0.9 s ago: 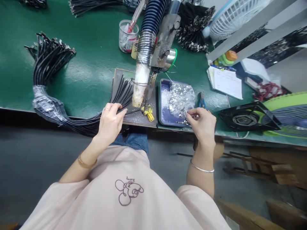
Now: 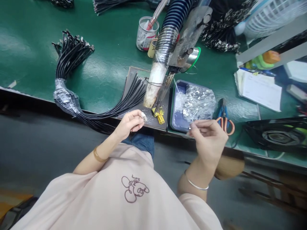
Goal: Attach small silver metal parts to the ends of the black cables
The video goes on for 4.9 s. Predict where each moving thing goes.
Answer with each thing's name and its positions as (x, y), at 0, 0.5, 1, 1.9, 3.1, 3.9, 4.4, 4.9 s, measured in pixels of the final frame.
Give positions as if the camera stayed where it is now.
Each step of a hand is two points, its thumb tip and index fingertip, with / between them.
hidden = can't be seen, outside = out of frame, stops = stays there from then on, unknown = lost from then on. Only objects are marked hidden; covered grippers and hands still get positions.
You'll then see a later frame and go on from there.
single black cable: (137, 123) (141, 121) (141, 124) (140, 124) (142, 118) stops
small silver metal part: (190, 128) (158, 122) (154, 121) (154, 122) (154, 116) stops
left hand: (150, 120)/(143, 120) (156, 122)/(151, 126) (154, 123)/(151, 127) (155, 124)/(147, 134) (155, 119)/(153, 121) stops
right hand: (188, 124)/(194, 129) (161, 125)/(159, 127) (155, 123)/(153, 124) (162, 121)/(159, 123) (157, 122)/(154, 123) (155, 121)/(152, 122) (156, 121)/(154, 124) (157, 119)/(155, 121)

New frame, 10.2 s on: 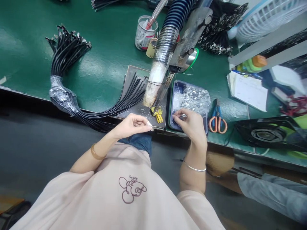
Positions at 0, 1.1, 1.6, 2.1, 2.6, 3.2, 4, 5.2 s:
single black cable: (139, 125) (144, 125) (140, 122) (142, 118) (142, 116) (142, 117) (142, 115) hidden
small silver metal part: (152, 129) (156, 121) (155, 120) (154, 115) (153, 114) (154, 116) (155, 114) hidden
left hand: (155, 131)/(149, 132) (149, 125)/(144, 131) (153, 124)/(151, 127) (153, 118)/(153, 120) (153, 117)/(152, 119) (153, 119)/(152, 121) (153, 116)/(153, 119) (128, 108)/(122, 98)
right hand: (173, 116)/(174, 118) (157, 122)/(153, 128) (175, 123)/(173, 125) (157, 120)/(155, 122) (156, 118)/(156, 121) (156, 119)/(156, 123) (157, 119)/(156, 123) (174, 130)/(174, 130)

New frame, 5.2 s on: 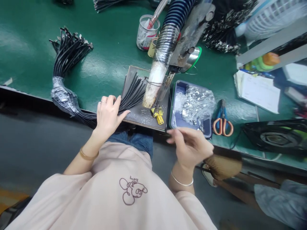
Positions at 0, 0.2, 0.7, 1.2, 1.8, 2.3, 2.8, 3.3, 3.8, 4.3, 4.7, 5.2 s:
bundle of black cables wrapped in plastic: (68, 103) (66, 102) (65, 98) (64, 96) (67, 98) stops
single black cable: hidden hidden (130, 108) (133, 117) (137, 130) (140, 124) (141, 128) (140, 127) (140, 125) (139, 122) (140, 125) (140, 125)
small silver metal part: hidden hidden hidden (191, 121) (199, 122) (154, 121) (154, 125) (153, 123) (153, 123) (156, 121) (154, 126) (153, 126)
left hand: (128, 108)/(122, 99) (124, 108)/(120, 100) (122, 100)/(123, 99) (133, 105)/(134, 109) (152, 135)/(147, 140) (156, 125)/(149, 124) (152, 127)/(152, 130) (153, 126)/(148, 129) (157, 125)/(151, 126) (155, 123)/(150, 127) (156, 126)/(149, 129) (158, 125)/(149, 133)
right hand: (174, 131)/(174, 132) (210, 137)/(214, 134) (193, 117)/(198, 124) (191, 122)/(194, 125) (195, 123)/(198, 127) (156, 123)/(153, 125) (157, 126)/(154, 128) (155, 125)/(152, 128) (161, 126)/(159, 127) (160, 125)/(159, 127) (166, 123)/(165, 126) (153, 126)/(152, 125)

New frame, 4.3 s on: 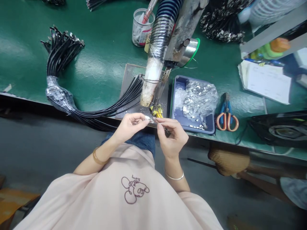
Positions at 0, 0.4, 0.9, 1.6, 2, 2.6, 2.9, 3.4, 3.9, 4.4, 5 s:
single black cable: (137, 122) (139, 124) (138, 125) (137, 128) (136, 128) (141, 125) (139, 120) (139, 119) (138, 118) (140, 116) (140, 115)
small silver metal part: (154, 120) (152, 125) (151, 125) (150, 128) (150, 129) (165, 115) (153, 121) (153, 119) (152, 117) (152, 113) (152, 113)
left hand: (154, 122)/(149, 126) (155, 125)/(148, 129) (156, 124)/(148, 133) (153, 130)/(147, 137) (154, 133)/(144, 139) (159, 130)/(151, 131) (159, 122)/(148, 123) (158, 120)/(149, 124) (154, 120)/(150, 121) (154, 116)/(150, 116) (154, 117)/(150, 117)
right hand: (159, 124)/(158, 126) (164, 121)/(164, 125) (152, 125)/(151, 124) (152, 128)/(149, 128) (152, 131)/(149, 132) (173, 122)/(168, 122) (158, 127)/(156, 129) (156, 125)/(156, 127) (156, 123)/(153, 126) (156, 120)/(155, 123) (156, 119)/(155, 123)

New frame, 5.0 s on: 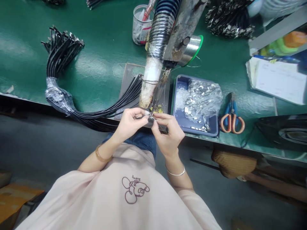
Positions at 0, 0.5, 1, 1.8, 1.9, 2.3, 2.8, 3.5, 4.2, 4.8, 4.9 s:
single black cable: (139, 117) (139, 117) (139, 119) (139, 120) (138, 121) (141, 129) (135, 133) (137, 124) (142, 127) (141, 130) (142, 130)
small silver metal part: (151, 115) (152, 115) (152, 117) (152, 118) (153, 120) (152, 126) (148, 140) (149, 123) (154, 122) (153, 129) (156, 127)
left hand: (154, 118)/(149, 118) (152, 119)/(149, 119) (151, 120)/(149, 121) (151, 122)/(149, 123) (150, 124)/(147, 127) (150, 127)/(150, 132) (148, 140)/(145, 141) (154, 125)/(146, 127) (150, 126)/(145, 130) (150, 128)/(148, 135) (151, 130)/(150, 136)
right hand: (155, 121)/(154, 125) (155, 120)/(154, 125) (154, 120)/(153, 124) (154, 123)/(153, 127) (156, 124)/(155, 128) (156, 128)/(154, 126) (179, 118)/(177, 121) (190, 116)/(191, 120) (156, 124)/(158, 120) (164, 124)/(164, 118) (162, 125)/(158, 121)

